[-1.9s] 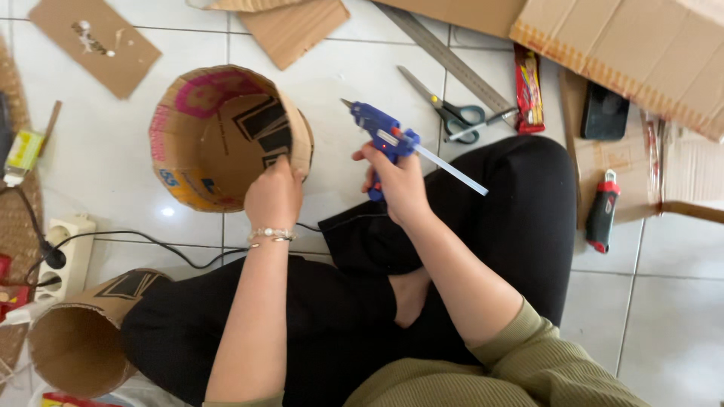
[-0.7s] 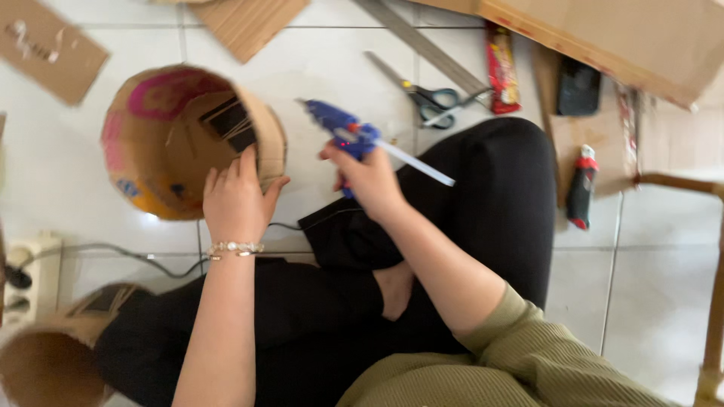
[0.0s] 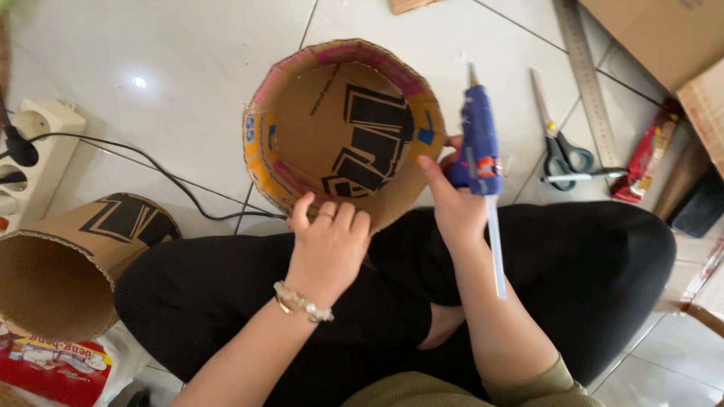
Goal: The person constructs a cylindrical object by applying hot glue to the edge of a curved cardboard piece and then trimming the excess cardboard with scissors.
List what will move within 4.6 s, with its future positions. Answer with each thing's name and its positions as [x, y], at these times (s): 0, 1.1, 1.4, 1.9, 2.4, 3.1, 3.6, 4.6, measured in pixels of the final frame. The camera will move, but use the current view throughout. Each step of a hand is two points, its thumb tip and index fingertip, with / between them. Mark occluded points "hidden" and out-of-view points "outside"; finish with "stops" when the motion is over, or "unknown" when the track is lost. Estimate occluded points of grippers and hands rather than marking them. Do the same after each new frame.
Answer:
wide cardboard cylinder with colorful print inside: [343, 133] [352, 134] [350, 138] [350, 138] [363, 136] [361, 138] [346, 131] [344, 142]
left hand: [374, 235]/[359, 234] [282, 199]/[247, 141] [281, 167]/[256, 162] [252, 141]/[249, 153] [212, 104]/[229, 92] [190, 114]/[209, 114] [286, 164]/[227, 135] [354, 245]/[279, 185]
right hand: [418, 164]/[445, 150] [435, 158]/[471, 133] [437, 160]/[477, 132] [433, 161]/[467, 138] [438, 158]/[478, 134] [436, 158]/[471, 136] stops

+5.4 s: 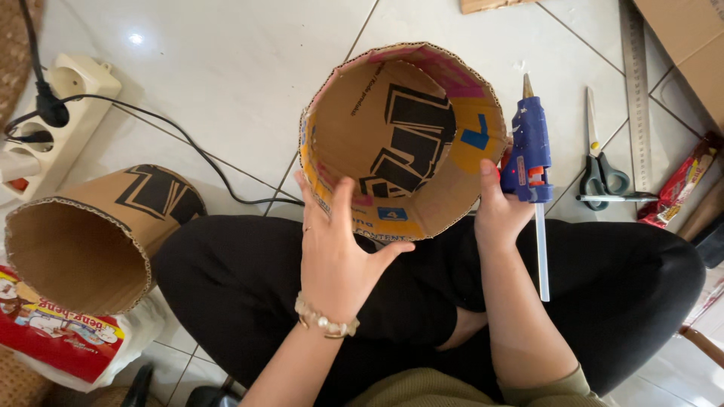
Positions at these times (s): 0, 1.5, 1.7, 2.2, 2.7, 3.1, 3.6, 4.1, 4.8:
wide cardboard cylinder with colorful print inside: [404, 141] [411, 132] [411, 134] [429, 119] stops
blue hot glue gun: [528, 151] [529, 143] [535, 136] [566, 73] [564, 75] [551, 70] [550, 70] [570, 75] [574, 77]
left hand: [418, 254]/[352, 191] [408, 226]/[383, 172] [278, 84]/[286, 60] [347, 35]/[374, 31] [328, 26]/[366, 23] [320, 39]/[356, 47] [324, 31]/[353, 41] [350, 73]/[335, 74] [350, 68]/[339, 75]
right hand: [488, 166]/[526, 152] [483, 161]/[509, 152] [495, 152]/[510, 141] [525, 97]/[540, 88] [524, 102]/[540, 91] [527, 84]/[538, 76] [515, 87]/[523, 80] [531, 99]/[545, 89] [530, 96]/[544, 90]

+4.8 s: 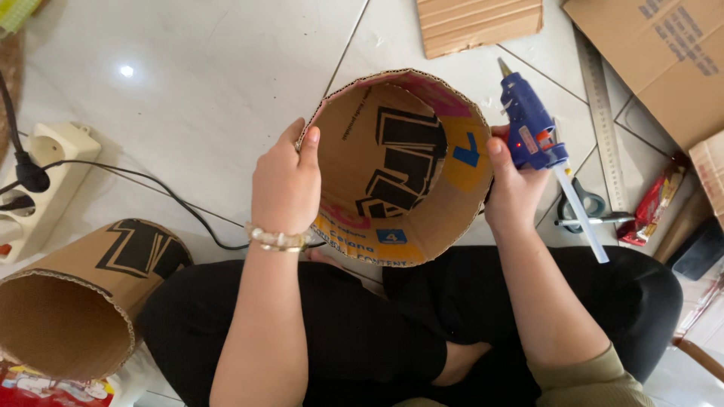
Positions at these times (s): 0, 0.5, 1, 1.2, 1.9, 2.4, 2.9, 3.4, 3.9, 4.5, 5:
wide cardboard cylinder with colorful print inside: [396, 167] [392, 161] [385, 161] [374, 148] [371, 143] [370, 152] [369, 154] [371, 157] [355, 113] [353, 126] [353, 129]
blue hot glue gun: [531, 123] [524, 120] [589, 138] [677, 187] [606, 247] [453, 249] [438, 256] [452, 246] [429, 228] [405, 211] [399, 215]
left hand: [311, 132]/[304, 132] [307, 116]/[300, 116] [447, 262]/[413, 219] [430, 241]/[404, 229] [395, 232]/[388, 219] [392, 232]/[386, 231] [400, 235]/[387, 227] [388, 232]/[386, 233] [403, 182]/[383, 185] [397, 191]/[385, 191] [398, 191]/[386, 197]
right hand: [491, 142]/[505, 133] [481, 140]/[496, 134] [568, 147]/[536, 148] [647, 196]/[611, 190] [566, 260]/[563, 257] [439, 279]/[438, 270] [424, 282]/[426, 273] [441, 273]/[447, 262] [449, 254]/[441, 232] [429, 229]/[421, 212] [421, 230]/[418, 220]

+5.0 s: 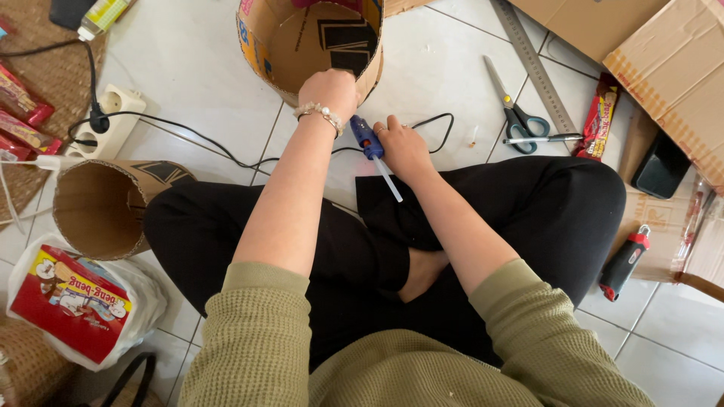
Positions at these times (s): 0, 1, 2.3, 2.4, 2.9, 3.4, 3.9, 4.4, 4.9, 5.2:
blue hot glue gun: [365, 137] [367, 137] [365, 138] [368, 136] [368, 136] [380, 135] [383, 129] [377, 129] [371, 130] [362, 136]
left hand: [354, 99]/[346, 106] [349, 100]/[348, 107] [351, 100]/[347, 110] [353, 99]/[347, 109] [350, 99]/[347, 108] [346, 98]/[346, 110] stops
right hand: [385, 149]/[382, 141] [383, 152]/[385, 144] [373, 149]/[381, 143] [379, 149]/[383, 143] [378, 150]/[384, 141] [385, 158]/[391, 145] [393, 154]/[391, 143] [386, 151]/[385, 141] [378, 154]/[379, 138] [367, 149]/[368, 141]

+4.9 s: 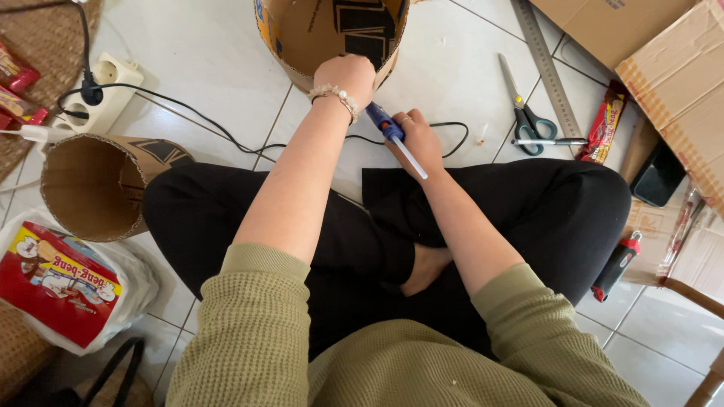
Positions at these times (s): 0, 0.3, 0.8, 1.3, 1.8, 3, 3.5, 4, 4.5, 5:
wide cardboard cylinder with colorful print inside: [331, 32] [331, 33] [331, 31] [329, 29] [329, 26] [328, 9] outside outside [332, 3] [342, 53]
blue hot glue gun: [385, 122] [375, 128] [392, 118] [424, 104] [454, 90] [448, 82] [450, 86] [455, 83] [482, 74] [515, 64]
left hand: [356, 89]/[361, 98] [361, 87]/[362, 96] [362, 87]/[361, 96] [358, 85]/[358, 95] [348, 90]/[356, 98] [354, 81]/[356, 90] [364, 87]/[361, 91] [369, 82]/[364, 86] [367, 51]/[347, 42] [340, 96]/[321, 89]
right hand: [391, 147]/[393, 131] [380, 142]/[381, 133] [396, 142]/[402, 129] [421, 129]/[427, 122] [441, 110]/[448, 103] [435, 104]/[439, 100] [436, 106]/[441, 103] [438, 104]/[444, 103] [462, 92]/[463, 92] [489, 78]/[488, 73]

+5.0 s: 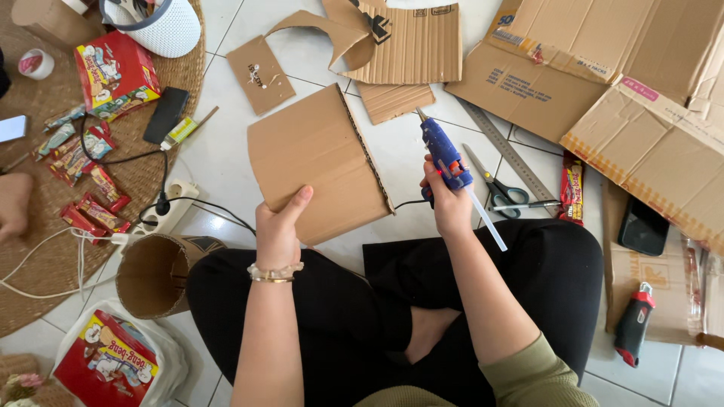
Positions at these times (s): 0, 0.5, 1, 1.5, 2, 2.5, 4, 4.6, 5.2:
wide cardboard cylinder with colorful print inside: [319, 165] [283, 145] [260, 135] [253, 134] [241, 138] [296, 145] [294, 152] [218, 109] [140, 119]
blue hot glue gun: [445, 156] [422, 196] [418, 203] [411, 204] [428, 195] [425, 165] [428, 175] [378, 145] [297, 79]
left hand: [318, 191]/[309, 188] [318, 207]/[304, 200] [320, 212]/[302, 203] [326, 213]/[308, 207] [319, 207]/[300, 205] [335, 198]/[329, 204] [223, 161]/[210, 168] [199, 169]/[200, 169] [155, 192]/[149, 189]
right hand: [428, 168]/[429, 165] [403, 206]/[418, 197] [403, 211]/[418, 198] [399, 212]/[413, 200] [412, 202]/[427, 194] [433, 193]/[437, 175] [510, 199]/[523, 192] [392, 167]/[381, 145] [293, 98]/[300, 88]

